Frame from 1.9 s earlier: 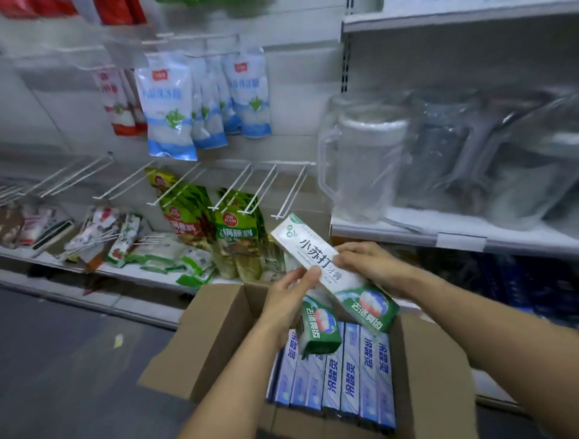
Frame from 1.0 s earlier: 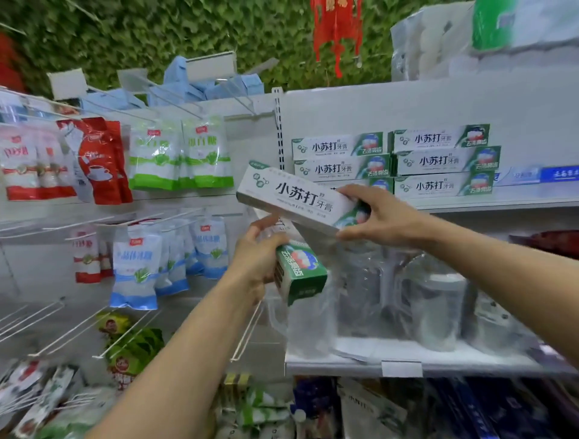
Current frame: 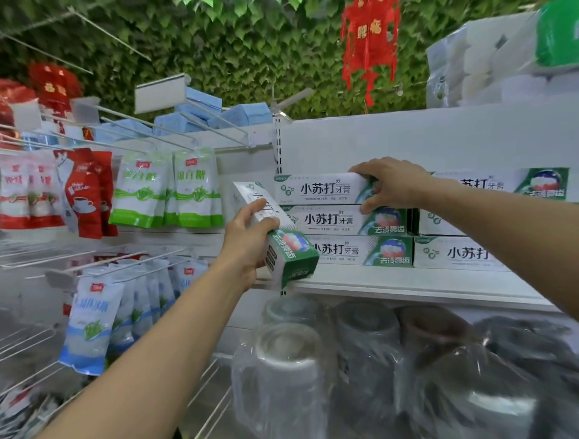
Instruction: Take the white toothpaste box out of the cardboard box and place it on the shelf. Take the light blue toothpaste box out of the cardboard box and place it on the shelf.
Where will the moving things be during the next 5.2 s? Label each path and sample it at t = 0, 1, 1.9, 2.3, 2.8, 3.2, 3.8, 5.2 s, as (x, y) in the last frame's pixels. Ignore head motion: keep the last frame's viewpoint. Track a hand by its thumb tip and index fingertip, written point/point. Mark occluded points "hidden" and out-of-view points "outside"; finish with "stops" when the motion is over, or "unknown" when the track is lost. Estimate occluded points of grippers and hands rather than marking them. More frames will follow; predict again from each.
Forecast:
white and green toothpaste box: (276, 232) (430, 132) (484, 184) stops
left hand: (276, 220)/(268, 199) (432, 181)/(390, 137) (384, 208)/(376, 164) (384, 205)/(376, 163) (377, 208)/(374, 189) (302, 343)/(309, 322) outside outside
right hand: (359, 209)/(348, 173) (431, 160)/(434, 136) (494, 194)/(479, 163) (495, 196)/(482, 162) (479, 224)/(469, 196) (387, 369)/(380, 334) outside outside

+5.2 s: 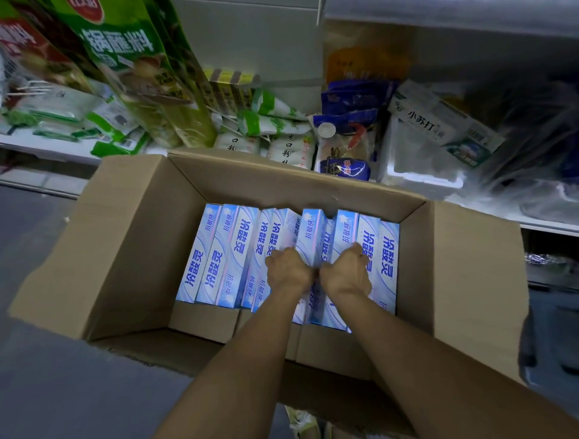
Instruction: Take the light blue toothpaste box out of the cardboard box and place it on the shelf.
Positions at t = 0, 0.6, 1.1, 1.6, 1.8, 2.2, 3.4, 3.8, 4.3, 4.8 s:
light blue toothpaste box: (340, 264) (324, 280) (465, 324) hidden hidden hidden hidden hidden hidden hidden
light blue toothpaste box: (308, 261) (280, 276) (329, 287) hidden hidden hidden hidden hidden hidden hidden
left hand: (314, 265)/(292, 257) (290, 268)/(270, 278) (316, 279)/(353, 267) unknown
right hand: (327, 265)/(354, 249) (318, 263)/(337, 269) (452, 275)/(440, 271) unknown

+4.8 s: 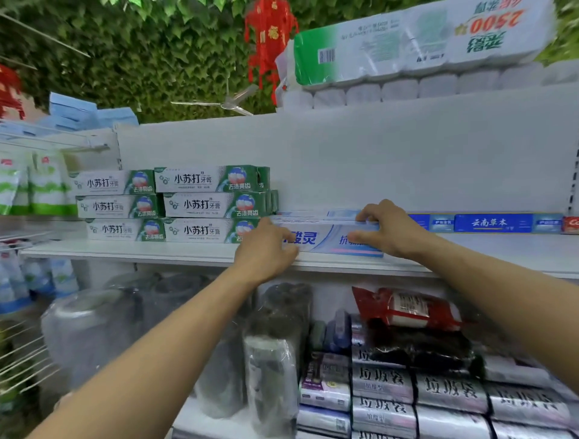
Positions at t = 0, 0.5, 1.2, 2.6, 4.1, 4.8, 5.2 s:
light blue toothpaste box: (326, 238) (314, 227) (309, 227) hidden hidden hidden (302, 234)
left hand: (295, 246)/(294, 237) (302, 237)/(292, 232) (288, 235)/(285, 219) outside outside outside outside
right hand: (348, 236)/(358, 220) (357, 226)/(364, 223) (350, 229)/(358, 215) outside outside outside outside

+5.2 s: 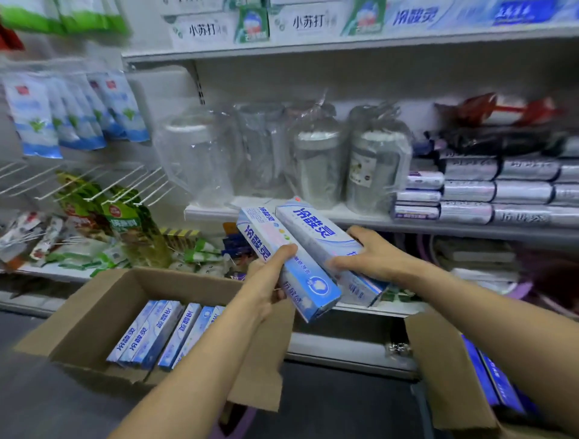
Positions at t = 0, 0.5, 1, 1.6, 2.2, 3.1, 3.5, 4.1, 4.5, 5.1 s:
light blue toothpaste box: (330, 252) (438, 111) outside (454, 14) (445, 16) outside outside hidden hidden hidden
light blue toothpaste box: (288, 262) (364, 125) (387, 9) (386, 4) (401, 3) outside (466, 7) (462, 5) outside hidden
left hand: (296, 249)/(294, 254) (359, 104)/(363, 118) outside/(389, 7) outside outside/(390, 3) outside (438, 19)/outside (414, 10)/outside (405, 32)/(387, 33) (211, 202)/(208, 201)
right hand: (329, 267)/(335, 249) (444, 138)/(445, 122) (476, 15)/outside (465, 17)/outside (458, 13)/outside (490, 13)/outside (481, 12)/outside (472, 11)/outside (468, 15)/(454, 5) (246, 185)/(239, 177)

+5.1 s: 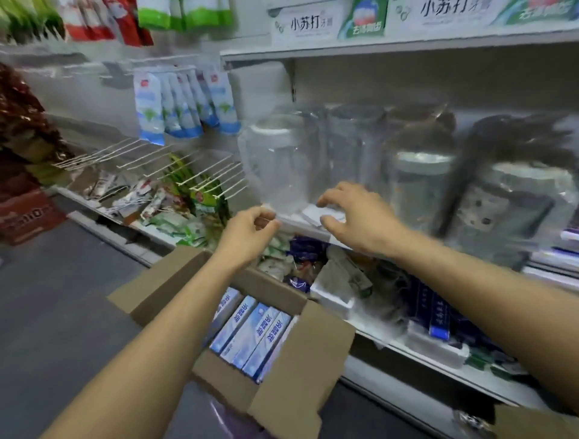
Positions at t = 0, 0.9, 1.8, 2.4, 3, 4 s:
light blue toothpaste box: hidden (220, 308) (230, 317) (227, 313) (268, 314) outside
light blue toothpaste box: hidden (205, 298) (218, 312) (213, 309) (263, 316) (532, 66)
left hand: (279, 222)/(278, 219) (208, 313)/(207, 316) (218, 323)/(214, 310) (213, 313)/(208, 312) (268, 320)/(271, 311) (573, 12)/(571, 39)
right hand: (322, 213)/(315, 200) (241, 317)/(238, 317) (220, 325)/(239, 330) (232, 323)/(235, 327) (257, 344)/(292, 320) outside

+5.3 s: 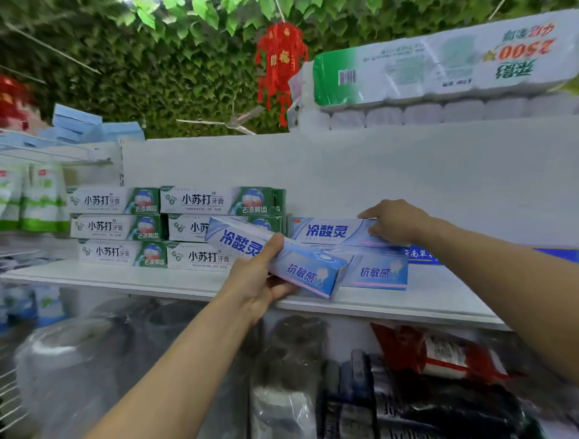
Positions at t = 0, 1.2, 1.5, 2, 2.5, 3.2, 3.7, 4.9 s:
light blue toothpaste box: (276, 256) (312, 218) (340, 215) (341, 227) (337, 227) (343, 232) (343, 232) hidden
left hand: (286, 237)/(284, 241) (332, 232)/(322, 222) (340, 238)/(327, 228) (345, 231)/(321, 227) (339, 228)/(314, 226) (322, 258)/(311, 237) outside/(178, 405) outside
right hand: (374, 226)/(359, 213) (343, 239)/(347, 228) (376, 222)/(371, 220) (365, 235)/(384, 214) (364, 230)/(383, 219) (388, 253)/(385, 233) (268, 432)/(260, 389) outside

